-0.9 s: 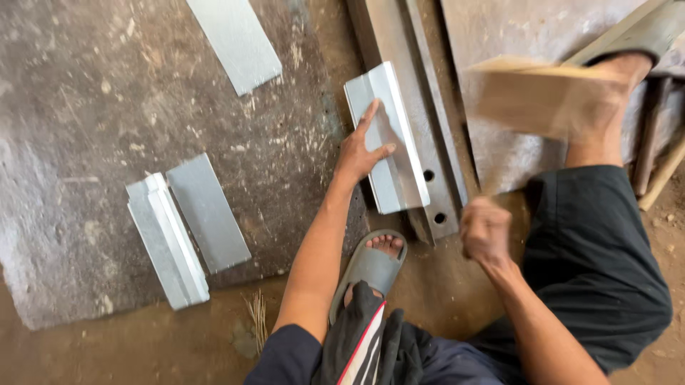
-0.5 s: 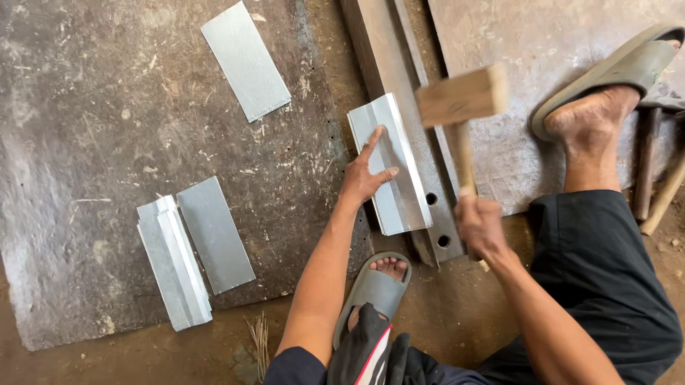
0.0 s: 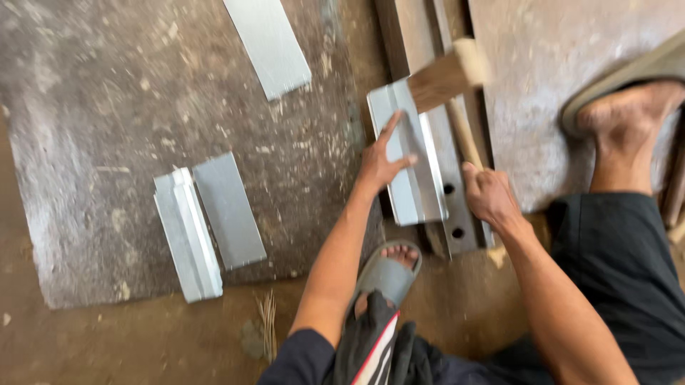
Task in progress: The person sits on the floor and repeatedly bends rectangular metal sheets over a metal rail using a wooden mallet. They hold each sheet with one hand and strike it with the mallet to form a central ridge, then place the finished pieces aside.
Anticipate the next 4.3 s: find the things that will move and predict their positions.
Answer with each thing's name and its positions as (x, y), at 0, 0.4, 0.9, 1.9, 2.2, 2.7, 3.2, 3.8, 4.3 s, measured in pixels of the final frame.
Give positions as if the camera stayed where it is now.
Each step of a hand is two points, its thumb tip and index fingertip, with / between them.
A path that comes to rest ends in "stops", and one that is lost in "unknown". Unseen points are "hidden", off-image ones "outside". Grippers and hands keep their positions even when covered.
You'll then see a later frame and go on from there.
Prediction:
wooden mallet: (452, 98) (524, 157) (522, 167) (527, 169) (527, 169) (527, 169) (527, 169) (527, 169) (528, 175)
ridged metal sheet: (407, 153) (385, 152) (283, 184) stops
flat metal sheet: (229, 211) (229, 211) (229, 211) (228, 194) (379, 120) (472, 186) (425, 146) (422, 147) (419, 137)
left hand: (415, 160)/(391, 109) (375, 151)/(369, 162) (277, 186)/(248, 173) (233, 205)/(221, 203) (368, 166)/(365, 162) (430, 191)/(425, 179) (423, 183)/(420, 169) (420, 180)/(422, 175) (419, 169)/(418, 161)
right hand: (479, 156)/(480, 184) (517, 209)/(509, 237) (513, 217)/(504, 242) (505, 222)/(529, 227) (432, 196)/(465, 151) (449, 190)/(454, 175) (445, 185)/(460, 173) (463, 223)/(477, 191) (515, 229)/(516, 236)

